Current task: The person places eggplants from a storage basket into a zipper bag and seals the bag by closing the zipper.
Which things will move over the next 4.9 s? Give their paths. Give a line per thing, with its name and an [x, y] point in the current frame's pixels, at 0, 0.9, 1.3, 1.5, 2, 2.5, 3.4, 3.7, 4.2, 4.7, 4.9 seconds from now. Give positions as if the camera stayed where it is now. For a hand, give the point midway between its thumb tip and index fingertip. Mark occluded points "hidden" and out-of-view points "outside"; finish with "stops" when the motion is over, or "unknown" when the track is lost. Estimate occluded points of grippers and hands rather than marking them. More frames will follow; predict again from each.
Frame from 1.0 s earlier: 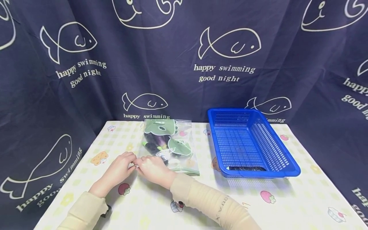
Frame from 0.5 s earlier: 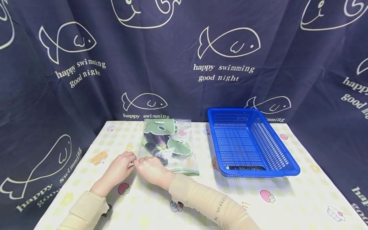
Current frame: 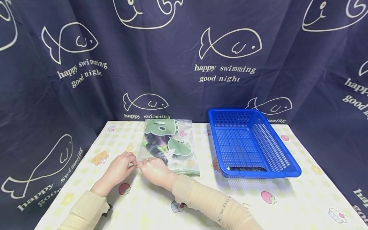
left hand: [139, 168] [137, 167] [136, 167] [136, 167] [148, 168] stops
right hand: [145, 166] [158, 168] [162, 167] [165, 167] [164, 169] [164, 168] [169, 168] [172, 168] [178, 168] [182, 170] [185, 170]

